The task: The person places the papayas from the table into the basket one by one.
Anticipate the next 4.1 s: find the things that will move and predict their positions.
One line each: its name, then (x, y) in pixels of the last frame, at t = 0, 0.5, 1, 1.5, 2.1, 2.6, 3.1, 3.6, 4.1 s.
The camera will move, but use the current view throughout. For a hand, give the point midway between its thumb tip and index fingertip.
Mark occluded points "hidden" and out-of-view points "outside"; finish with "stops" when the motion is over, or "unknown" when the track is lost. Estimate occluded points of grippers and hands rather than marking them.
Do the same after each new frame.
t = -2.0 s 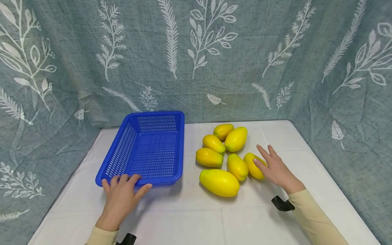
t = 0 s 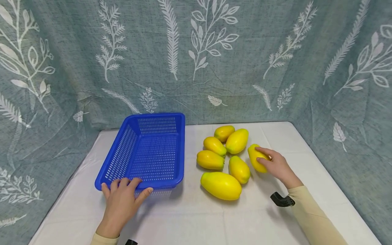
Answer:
small yellow papaya: (258, 159) (207, 128) (154, 132) (143, 154) (140, 158) (135, 161) stops
right hand: (246, 151) (200, 121) (149, 124) (136, 145) (136, 149) (155, 128) (227, 110) (241, 126) (232, 132)

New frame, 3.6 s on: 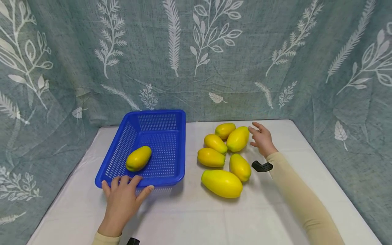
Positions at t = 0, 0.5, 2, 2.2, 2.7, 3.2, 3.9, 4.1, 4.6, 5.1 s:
large plump yellow papaya: (238, 139) (237, 139) (237, 122) (217, 113) (159, 138) (154, 159) stops
right hand: (242, 124) (233, 130) (232, 114) (213, 105) (153, 128) (144, 148) (145, 150) (149, 142) (203, 116) (236, 116)

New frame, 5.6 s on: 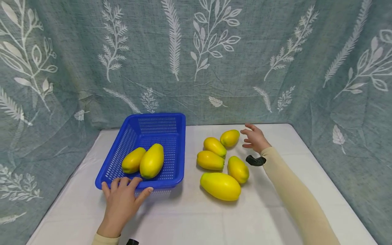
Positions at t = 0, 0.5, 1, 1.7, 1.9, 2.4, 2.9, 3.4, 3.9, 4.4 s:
small orange-yellow papaya: (230, 139) (229, 138) (226, 138) (227, 138) (220, 125) (174, 119) (155, 136) (158, 145) (158, 145) (155, 144)
right hand: (235, 127) (225, 129) (221, 130) (222, 128) (216, 118) (172, 111) (152, 127) (152, 138) (151, 142) (150, 141)

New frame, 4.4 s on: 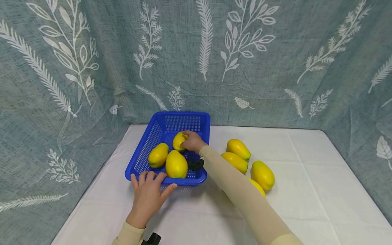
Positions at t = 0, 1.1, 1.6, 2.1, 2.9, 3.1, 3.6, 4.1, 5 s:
small orange-yellow papaya: (181, 142) (188, 138) stops
greenish-yellow papaya: (263, 176) (263, 176) (263, 176) (263, 174) (263, 174) (264, 173) (255, 140) (208, 123) (187, 143)
right hand: (174, 138) (260, 123) (258, 151) (251, 162) (250, 164) (251, 162) (246, 131) (200, 115) (178, 134)

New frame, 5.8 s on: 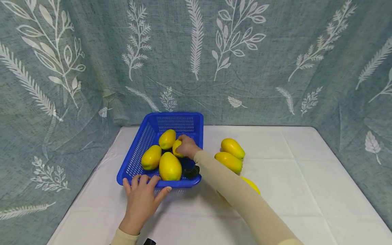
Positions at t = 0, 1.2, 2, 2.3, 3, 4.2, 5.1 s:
large long yellow papaya: (247, 186) (247, 186) (247, 186) (247, 186) (240, 192) (237, 193) (186, 142)
right hand: (171, 143) (227, 118) (245, 148) (233, 164) (228, 178) (224, 181) (178, 131)

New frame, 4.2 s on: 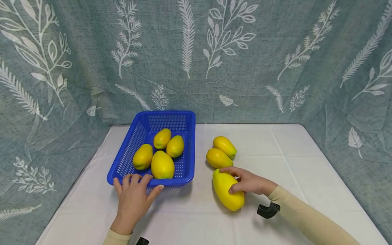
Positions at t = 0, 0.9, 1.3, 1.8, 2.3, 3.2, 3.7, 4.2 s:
large long yellow papaya: (228, 190) (177, 140) (163, 141) (162, 141) (158, 138) (161, 142) stops
right hand: (216, 179) (170, 130) (155, 131) (156, 131) (159, 134) (172, 128) (218, 121) (214, 137)

